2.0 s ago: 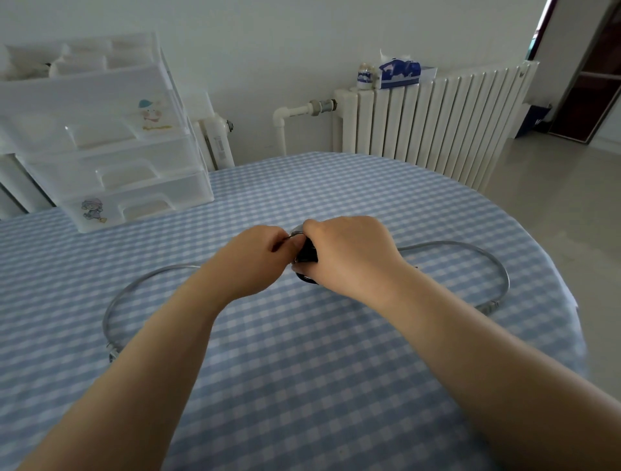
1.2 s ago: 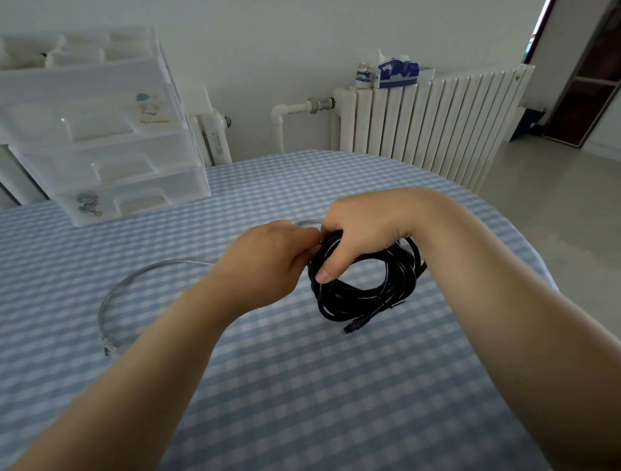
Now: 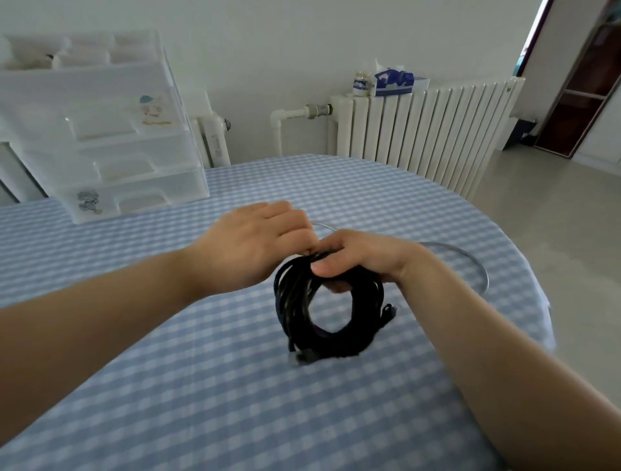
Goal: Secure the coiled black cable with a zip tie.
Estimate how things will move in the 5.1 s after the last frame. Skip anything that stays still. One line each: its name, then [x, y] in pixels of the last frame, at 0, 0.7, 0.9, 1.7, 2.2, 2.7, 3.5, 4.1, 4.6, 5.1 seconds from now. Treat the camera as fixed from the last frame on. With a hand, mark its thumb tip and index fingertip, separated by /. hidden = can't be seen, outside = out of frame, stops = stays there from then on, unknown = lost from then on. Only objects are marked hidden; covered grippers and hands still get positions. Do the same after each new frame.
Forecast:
coiled black cable: [330, 306] [328, 297] [330, 295] [300, 271] [296, 279] [345, 291] [348, 300] [333, 288] [350, 320] [375, 314]
black twist tie: hidden [302, 250] [299, 250] hidden hidden hidden hidden [312, 230] [333, 231] [360, 233]
left hand: [303, 238]/[311, 242] [309, 242]/[297, 257] [306, 243]/[293, 261] [290, 259]/[287, 271] [290, 271]/[283, 282] [304, 241]/[293, 262] [328, 225]/[315, 236] [316, 235]/[309, 238] [311, 217]/[320, 233] [334, 231]/[345, 230]
right hand: [302, 278]/[312, 279] [284, 280]/[314, 279] [284, 278]/[314, 276] [290, 263]/[312, 263] [301, 260]/[314, 269] [291, 284]/[316, 272] [310, 275]/[331, 273] [286, 255]/[320, 248] [312, 279]/[331, 292] [358, 239]/[344, 265]

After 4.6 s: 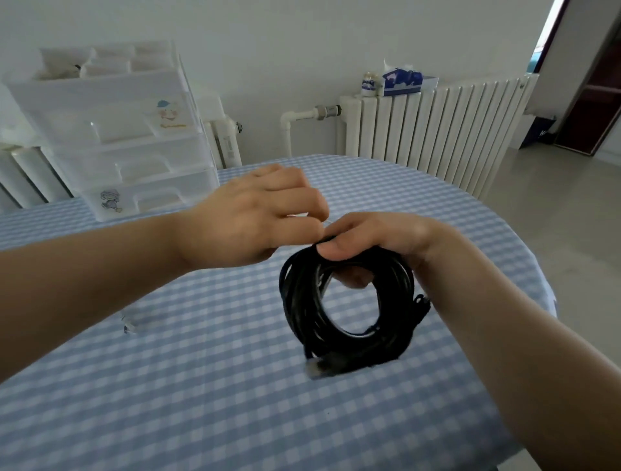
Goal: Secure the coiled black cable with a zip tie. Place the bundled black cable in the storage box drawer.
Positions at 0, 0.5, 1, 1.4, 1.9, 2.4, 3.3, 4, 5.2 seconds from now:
coiled black cable: [347, 304] [369, 297] [336, 300] [293, 268] [243, 236] [195, 147] [213, 136] [220, 116] [191, 150]
translucent plastic drawer: [135, 164] [135, 164] [135, 164] [135, 164] [135, 164] [135, 164] [176, 155] [189, 178] [182, 176]
black twist tie: [333, 222] [356, 222] [333, 246] [288, 228] [236, 200] hidden hidden hidden hidden
left hand: [311, 208]/[319, 223] [332, 220]/[343, 219] [307, 236]/[337, 240] [253, 211]/[277, 212] [227, 211]/[234, 203] [137, 132]/[140, 149] [155, 124]/[159, 155] [184, 177]/[155, 195] [171, 161]/[163, 160]
right hand: [311, 265]/[330, 278] [353, 225]/[341, 252] [329, 261]/[311, 274] [282, 250]/[286, 240] [227, 224]/[235, 200] [186, 117]/[211, 130] [207, 103]/[230, 111] [225, 95]/[234, 103] [179, 147]/[218, 156]

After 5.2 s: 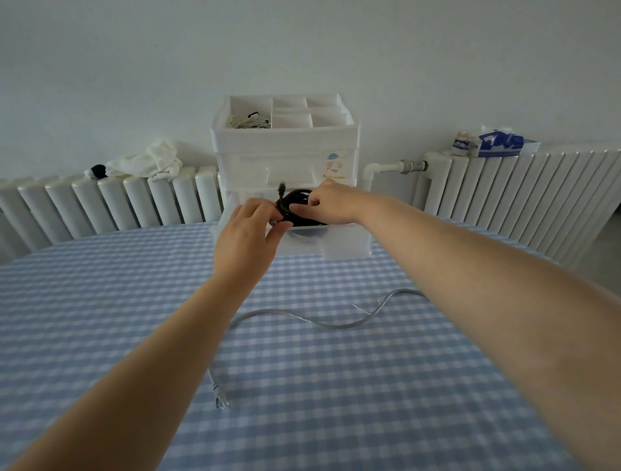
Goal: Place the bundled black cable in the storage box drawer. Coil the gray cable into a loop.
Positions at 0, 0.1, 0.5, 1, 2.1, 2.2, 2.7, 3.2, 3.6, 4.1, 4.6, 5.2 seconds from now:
coiled black cable: [302, 209] [301, 208] [302, 207] [302, 207] [309, 193] [309, 193] hidden hidden hidden hidden hidden hidden
gray network cable: [347, 324] [347, 324] [347, 324] [347, 324] [347, 324] [347, 324] [347, 324] [328, 310] [373, 232] [351, 298] [365, 299] [382, 289]
translucent plastic drawer: [293, 239] [293, 239] [293, 239] [293, 239] [301, 212] [303, 208] [300, 201] [306, 208] stops
left hand: [285, 221]/[276, 218] [277, 217]/[269, 216] [282, 208]/[273, 207] [275, 189]/[269, 193] [292, 199]/[280, 207] [290, 195]/[284, 203] [319, 221]/[303, 204] [293, 299]/[300, 302] [312, 246]/[317, 269] [328, 249]/[350, 262] [335, 252]/[346, 271] [387, 289]/[425, 290]
right hand: [290, 204]/[327, 218] [285, 204]/[325, 213] [296, 186]/[326, 201] [303, 184]/[317, 195] [352, 200]/[354, 194] [355, 206]/[359, 197] [353, 242]/[353, 238] [334, 299]/[333, 281] [400, 244]/[396, 245] [373, 308]/[351, 295] [376, 321]/[381, 312] [400, 256]/[390, 280]

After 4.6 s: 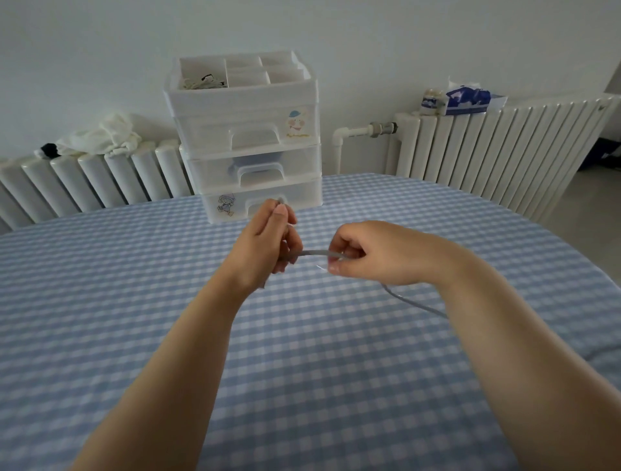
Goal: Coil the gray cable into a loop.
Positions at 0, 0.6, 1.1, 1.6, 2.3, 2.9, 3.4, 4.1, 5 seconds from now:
gray network cable: [315, 253] [325, 239] [320, 257] [317, 256] [288, 225] [267, 213] [295, 261] [310, 264] [277, 206]
left hand: [282, 208]/[294, 226] [323, 235]/[363, 235] [320, 242]/[330, 242] [311, 226]/[315, 234] [273, 190]/[299, 194] [241, 175]/[278, 183] [304, 203]/[317, 245] [306, 204]/[309, 251] [233, 173]/[280, 167]
right hand: [322, 271]/[329, 262] [335, 202]/[334, 230] [324, 209]/[330, 229] [322, 210]/[325, 232] [347, 209]/[341, 215] [321, 253]/[308, 253] [295, 234]/[299, 242] [328, 219]/[338, 223] [354, 223]/[337, 213]

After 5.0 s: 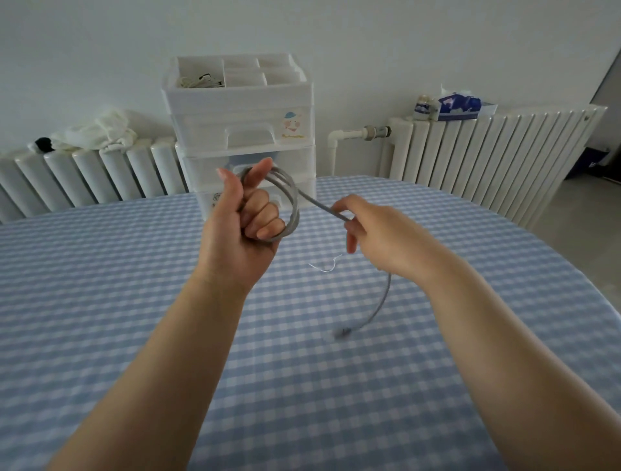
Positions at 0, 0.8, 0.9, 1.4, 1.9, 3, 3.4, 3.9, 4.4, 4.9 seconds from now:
gray network cable: [271, 203] [246, 212] [241, 212] [248, 231] [295, 257] [294, 244] [293, 246] [289, 238] [298, 247] [305, 251]
left hand: [229, 169]/[274, 165] [212, 175]/[247, 176] [215, 183]/[240, 178] [205, 180]/[226, 200] [297, 207]/[306, 251] [271, 178]/[267, 231] [258, 181]/[262, 237] [258, 174]/[263, 231] [275, 181]/[274, 237] [294, 188]/[282, 239]
right hand: [345, 221]/[329, 211] [321, 257]/[292, 262] [326, 266]/[292, 260] [316, 261]/[297, 259] [288, 250]/[298, 259] [327, 208]/[324, 227] [320, 211]/[322, 236] [308, 224]/[315, 223] [315, 237]/[311, 200] [313, 245]/[305, 237]

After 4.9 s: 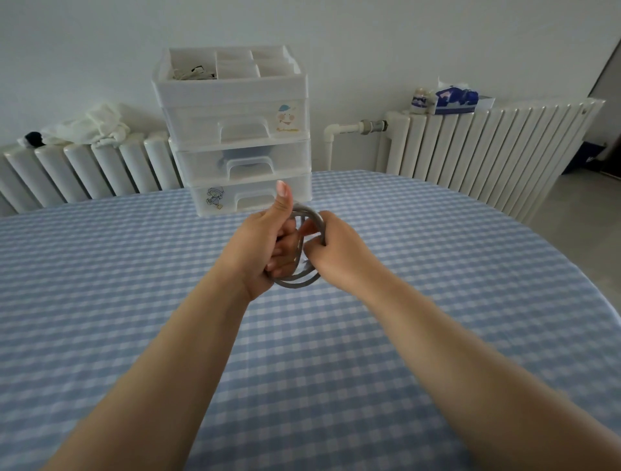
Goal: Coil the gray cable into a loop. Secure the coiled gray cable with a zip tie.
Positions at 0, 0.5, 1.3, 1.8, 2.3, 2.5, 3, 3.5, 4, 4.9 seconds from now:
gray network cable: [298, 246] [285, 232] [307, 243] [295, 246] [285, 243] [280, 241] [298, 263] [296, 267] [291, 275] [292, 256]
white twist tie: [317, 265] [317, 265] [317, 265] [317, 265] [317, 265] [320, 268] [313, 262] [300, 250] [290, 237] [294, 212]
left hand: [285, 181]/[274, 234] [243, 172]/[254, 224] [292, 206]/[307, 223] [280, 208]/[290, 232] [270, 206]/[274, 229] [261, 206]/[269, 228] [293, 218]/[299, 242] [296, 225]/[295, 248] [299, 234]/[300, 256] [297, 214]/[296, 228]
right hand: [307, 240]/[299, 231] [301, 200]/[280, 228] [316, 208]/[318, 238] [305, 220]/[305, 244] [317, 272]/[327, 260] [324, 266]/[333, 259] [302, 221]/[307, 234] [293, 237]/[296, 240] [294, 238]/[295, 231] [304, 211]/[305, 234]

